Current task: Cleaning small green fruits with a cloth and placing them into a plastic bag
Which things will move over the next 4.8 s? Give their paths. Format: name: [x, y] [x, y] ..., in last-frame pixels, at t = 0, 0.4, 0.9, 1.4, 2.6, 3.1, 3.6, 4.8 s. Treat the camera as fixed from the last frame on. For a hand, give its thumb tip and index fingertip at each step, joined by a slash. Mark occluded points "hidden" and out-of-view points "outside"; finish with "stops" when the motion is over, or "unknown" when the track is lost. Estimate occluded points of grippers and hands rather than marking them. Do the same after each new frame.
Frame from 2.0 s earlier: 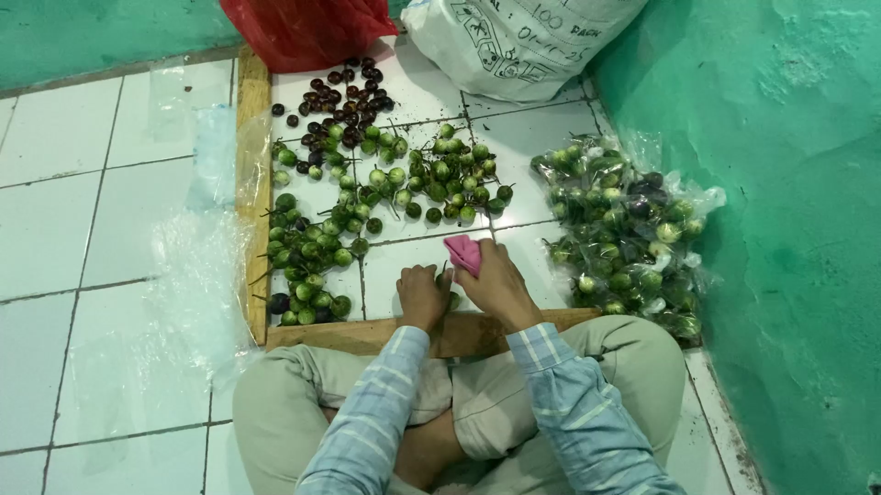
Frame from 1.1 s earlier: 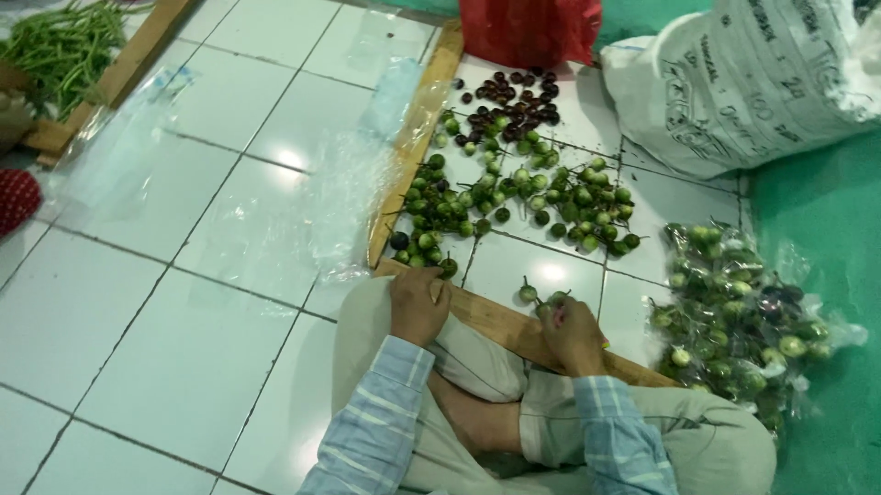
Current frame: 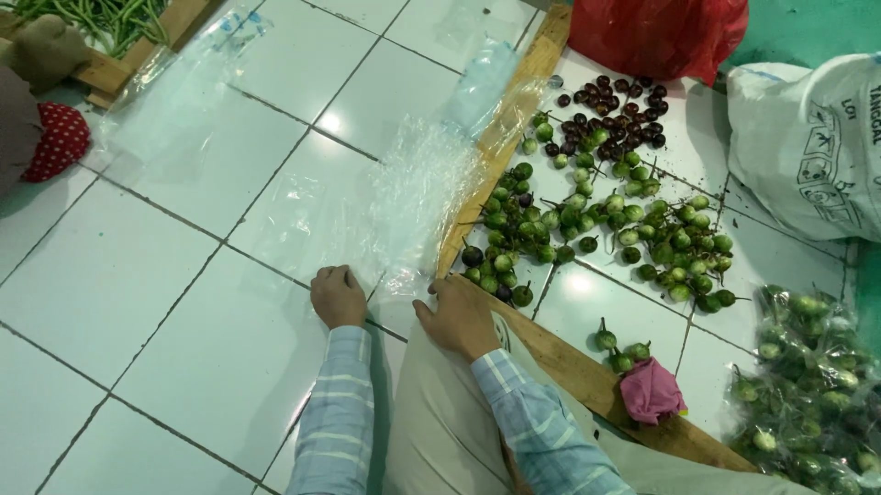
pink cloth: [650, 391] [650, 391] [650, 391] [650, 391] [650, 391] [650, 391] [660, 391] [726, 426]
small clear plastic bag: [396, 279] [459, 255] [638, 290] [709, 307] [647, 314] [623, 320] [609, 309] [615, 320]
small green fruit: [622, 363] [622, 363] [622, 363] [622, 363] [622, 363] [622, 363] [622, 363] [663, 351]
left hand: [346, 275]/[347, 270] [420, 281]/[425, 276] [671, 325]/[656, 313] [684, 331]/[681, 346] [632, 322]/[631, 292] [620, 295]/[619, 293] [605, 277]/[604, 276] [618, 288]/[613, 290]
right hand: [417, 303]/[430, 295] [494, 252]/[505, 240] [666, 320]/[662, 308] [668, 338]/[669, 333] [649, 344]/[671, 320] [637, 339]/[656, 325] [643, 388]/[658, 371] [657, 352]/[651, 348]

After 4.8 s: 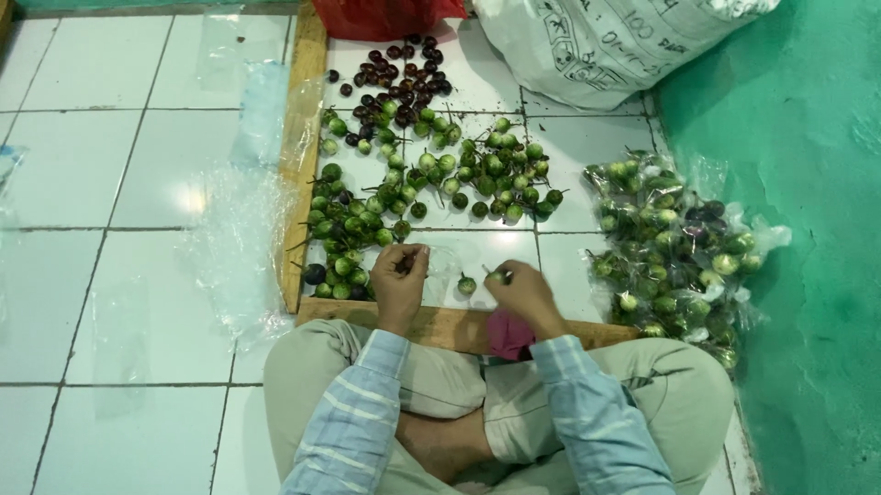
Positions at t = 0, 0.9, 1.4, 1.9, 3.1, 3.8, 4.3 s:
small green fruit: [502, 276] [468, 271] [447, 284] [448, 285] hidden hidden hidden
small green fruit: [500, 281] [500, 281] [500, 281] [501, 273] [446, 273] hidden hidden
small green fruit: [467, 285] [467, 285] [467, 285] [467, 285] [467, 285] [469, 272] [452, 268]
left hand: [422, 246]/[422, 248] [453, 264]/[454, 264] [441, 254]/[441, 254] [438, 254]/[441, 257] [430, 251]/[433, 251] [425, 253]/[427, 253] [434, 256]/[439, 257]
right hand: [488, 283]/[491, 279] [461, 277]/[469, 262] [493, 259]/[496, 253] [496, 275]/[500, 267] [459, 264]/[455, 249] [460, 277]/[472, 258] [449, 276]/[449, 252]

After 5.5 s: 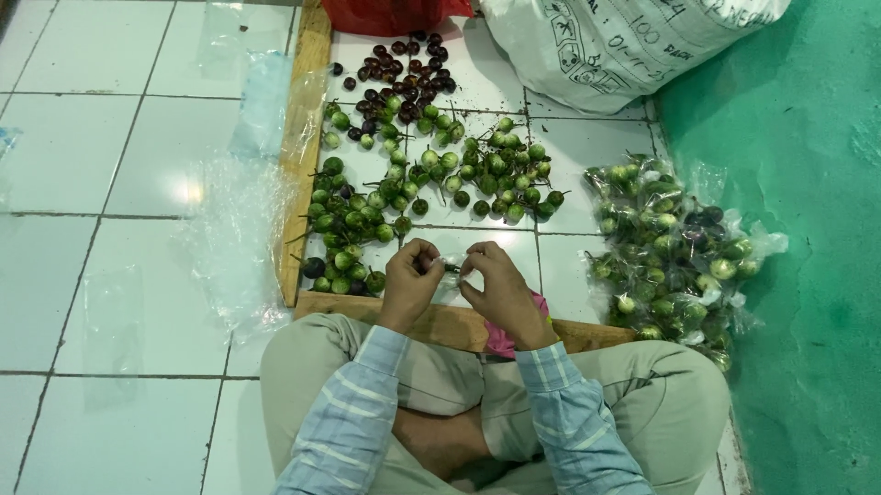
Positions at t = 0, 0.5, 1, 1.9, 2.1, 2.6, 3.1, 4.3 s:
small clear plastic bag: [450, 271] [444, 281] [442, 293] [489, 288] [520, 280] [503, 297] [471, 348] [495, 317]
left hand: [440, 262]/[438, 259] [427, 257]/[429, 257] [423, 282]/[425, 278] [499, 301]/[506, 294] [520, 290]/[517, 298] [503, 301]/[500, 312] [489, 323]/[485, 346] [483, 301]/[493, 299]
right hand: [462, 283]/[462, 276] [463, 268]/[457, 267] [455, 299]/[456, 299] [500, 298]/[498, 291] [558, 267]/[554, 260] [519, 295]/[501, 276] [493, 304]/[496, 333] [494, 289]/[484, 292]

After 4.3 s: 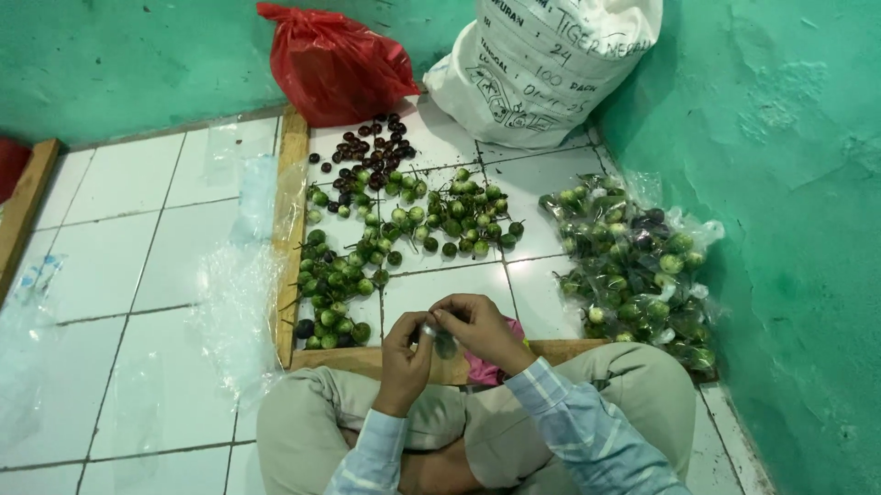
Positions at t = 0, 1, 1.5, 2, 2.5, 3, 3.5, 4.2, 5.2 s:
pink cloth: [493, 357] [493, 357] [493, 357] [493, 357] [493, 357] [493, 357] [493, 357] [493, 357] [470, 340]
small clear plastic bag: [439, 337] [426, 330] [428, 322] [425, 338] [435, 337] [491, 291] [544, 259] [582, 246] [582, 246]
left hand: [426, 324]/[436, 322] [421, 331]/[421, 338] [426, 322]/[426, 317] [420, 320]/[425, 325] [426, 320]/[434, 324] [501, 308]/[496, 281] [544, 269]/[545, 250] [478, 271]/[489, 249] [443, 371]/[439, 354]
right hand: [432, 312]/[426, 317] [430, 340]/[413, 318] [436, 326]/[427, 293] [432, 326]/[429, 307] [443, 342]/[435, 322] [500, 280]/[511, 255] [520, 253]/[529, 232] [508, 259]/[515, 241] [473, 349]/[477, 331]

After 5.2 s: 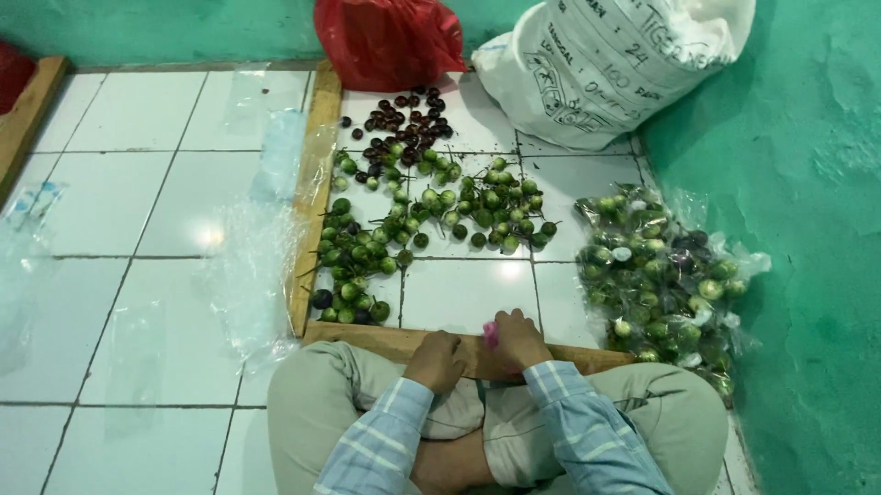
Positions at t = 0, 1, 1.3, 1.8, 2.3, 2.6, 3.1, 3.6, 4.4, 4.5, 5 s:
pink cloth: [491, 334] [467, 338] [466, 332] [470, 334] [481, 293] [470, 302] [507, 280] [490, 297] [495, 288] [511, 276] [477, 292]
small green fruit: hidden hidden hidden [401, 245] [418, 257] [429, 265] [449, 280] [460, 288] [477, 301] [479, 303] hidden
left hand: [462, 362]/[457, 344] [389, 241]/[374, 227] [386, 241]/[380, 230] [411, 255]/[395, 237] [470, 321]/[464, 306] [464, 322]/[465, 316] [459, 286]/[451, 269] [485, 313]/[483, 295] [474, 300]/[480, 298] [472, 295]/[482, 292] [459, 281]/[467, 289]
right hand: [493, 344]/[498, 326] [472, 353]/[474, 323] [470, 349]/[473, 321] [478, 347]/[473, 321] [463, 309]/[481, 267] [462, 311]/[470, 295] [526, 257]/[503, 271] [468, 291]/[478, 294] [483, 282]/[486, 281] [498, 273]/[497, 273] [457, 308]/[468, 282]

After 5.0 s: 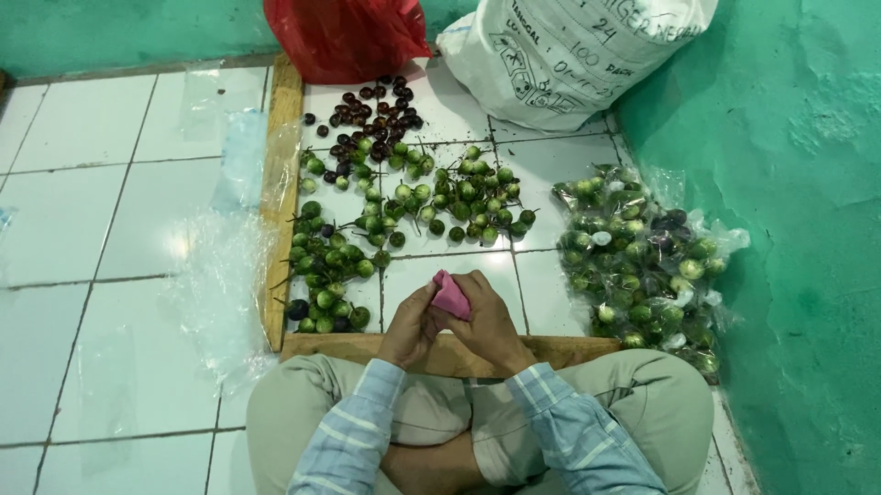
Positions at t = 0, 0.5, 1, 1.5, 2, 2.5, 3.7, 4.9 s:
pink cloth: [449, 296] [451, 300] [452, 301] [461, 287] [454, 292] [449, 297] [494, 270] [480, 268]
left hand: [433, 281]/[443, 289] [437, 289]/[443, 299] [448, 296]/[453, 309] [439, 281]/[446, 298] [438, 296]/[442, 304] [445, 296]/[450, 295] [441, 288]/[449, 287] [454, 296]/[450, 289]
right hand: [431, 312]/[441, 283] [442, 296]/[445, 295] [433, 303]/[440, 284] [447, 289]/[456, 263] [438, 296]/[446, 279] [445, 295]/[445, 286] [490, 261]/[486, 266] [477, 265]/[479, 261]

